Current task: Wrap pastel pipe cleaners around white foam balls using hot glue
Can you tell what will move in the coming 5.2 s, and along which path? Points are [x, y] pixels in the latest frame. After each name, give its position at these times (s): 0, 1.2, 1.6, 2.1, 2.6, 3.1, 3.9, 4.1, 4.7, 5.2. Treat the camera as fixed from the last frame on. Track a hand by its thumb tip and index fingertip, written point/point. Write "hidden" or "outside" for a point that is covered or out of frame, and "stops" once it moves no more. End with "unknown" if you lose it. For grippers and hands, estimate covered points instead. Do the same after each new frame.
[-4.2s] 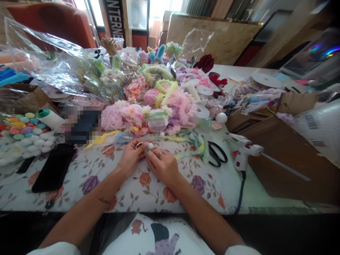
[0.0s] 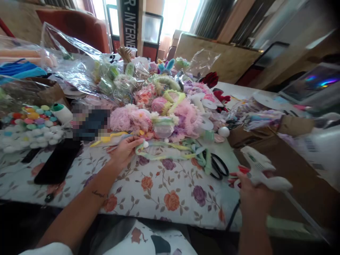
white hot glue gun: [259, 169] [169, 168] [169, 168] [169, 168] [168, 168] [169, 168] [172, 167] stops
pastel green and yellow pipe cleaner: [158, 157] [140, 155] [140, 155] [139, 155] [138, 155] [138, 155] stops
right hand: [233, 170]/[233, 170] [160, 174]/[162, 188] [160, 174]/[162, 191] [159, 174]/[161, 189] [159, 175]/[162, 192] [160, 175]/[162, 192] [162, 173]/[161, 182] [161, 174]/[161, 182] [161, 174]/[162, 185] [164, 174]/[162, 176]

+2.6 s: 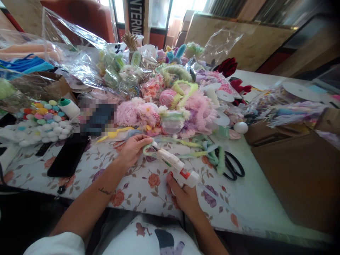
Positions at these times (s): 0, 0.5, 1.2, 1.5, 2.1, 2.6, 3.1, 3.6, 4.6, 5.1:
white hot glue gun: [178, 167] [179, 167] [183, 167] [183, 167] [183, 167] [182, 166] [275, 172] stops
pastel green and yellow pipe cleaner: [146, 152] [146, 152] [148, 152] [149, 152] [148, 151] [148, 150] [168, 155] [169, 155] [156, 155] [159, 155]
small white foam ball: [154, 143] [154, 143] [156, 142] [157, 143] [155, 142] [152, 139] [155, 142] [158, 144] [157, 137] [157, 137]
right hand: [167, 173]/[171, 191] [168, 173]/[171, 190] [170, 171]/[170, 180] [170, 172]/[170, 179] [170, 172]/[170, 183] [173, 172]/[170, 174] [260, 174]/[258, 179] [266, 180]/[265, 187] [156, 144]/[153, 144] [159, 144]/[157, 144]

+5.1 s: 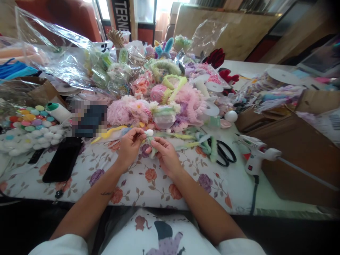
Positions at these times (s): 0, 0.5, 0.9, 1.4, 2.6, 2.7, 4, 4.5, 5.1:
pastel green and yellow pipe cleaner: [152, 150] [153, 151] [154, 151] [153, 147] [150, 142] [150, 142] [158, 147] [161, 146] [158, 147]
small white foam ball: [150, 132] [150, 133] [150, 133] [150, 135] [150, 137] [150, 138] [149, 140] [145, 137] [150, 141]
left hand: [147, 135]/[145, 135] [147, 136]/[148, 138] [144, 138]/[149, 138] [146, 140]/[151, 140] [148, 140]/[151, 136] [148, 140]/[152, 137] [154, 144]/[151, 138] [150, 143]/[148, 135] [152, 147]/[151, 137]
right hand: [151, 139]/[150, 139] [152, 139]/[150, 140] [153, 139]/[150, 140] [153, 139]/[152, 142] [152, 141]/[150, 144] [151, 141]/[150, 144] [155, 140]/[156, 147] [161, 154]/[159, 146] [150, 149]/[156, 145]

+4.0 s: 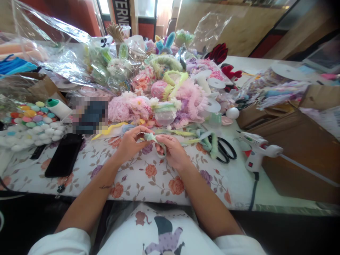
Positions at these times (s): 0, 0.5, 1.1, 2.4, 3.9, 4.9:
left hand: [154, 140]/[151, 135] [150, 139]/[148, 132] [153, 143]/[151, 133] [153, 142]/[151, 136] [155, 145]/[155, 141] [151, 135]/[152, 132]
right hand: [155, 136]/[156, 143] [161, 150]/[159, 142] [150, 145]/[156, 141] [155, 140]/[158, 143] [153, 141]/[157, 143] [156, 140]/[160, 136]

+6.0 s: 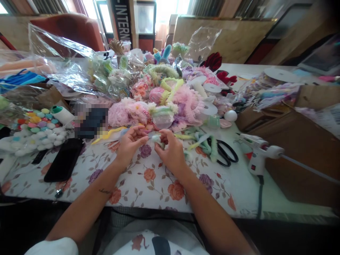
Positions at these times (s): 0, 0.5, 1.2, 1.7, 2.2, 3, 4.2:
pastel green and yellow pipe cleaner: [160, 145] [185, 152] [185, 153] [187, 153] [186, 154] stops
small white foam ball: [155, 138] [152, 142] [150, 143] [156, 139] [150, 140] [153, 137] [148, 137]
left hand: [149, 137]/[146, 129] [157, 143]/[158, 139] [157, 146]/[156, 137] [148, 136]/[147, 134] [158, 143]/[158, 138] [153, 139]/[152, 131] [147, 134]/[148, 135]
right hand: [158, 143]/[158, 134] [155, 147]/[149, 134] [155, 148]/[150, 136] [158, 145]/[157, 134] [155, 146]/[153, 141] [155, 143]/[155, 143] [151, 148]/[146, 150]

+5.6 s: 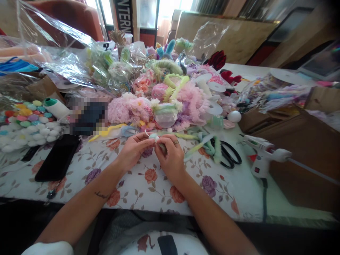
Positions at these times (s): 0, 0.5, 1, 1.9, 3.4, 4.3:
white hot glue gun: [265, 152] [265, 152] [265, 152] [265, 152] [266, 161] [177, 160]
pastel green and yellow pipe cleaner: [190, 152] [190, 152] [191, 151] [192, 150] [163, 160] [145, 152]
right hand: [159, 143]/[157, 143] [157, 143]/[157, 142] [158, 145]/[153, 144] [160, 144]/[157, 144] [237, 160]/[234, 157] [166, 168]/[166, 174]

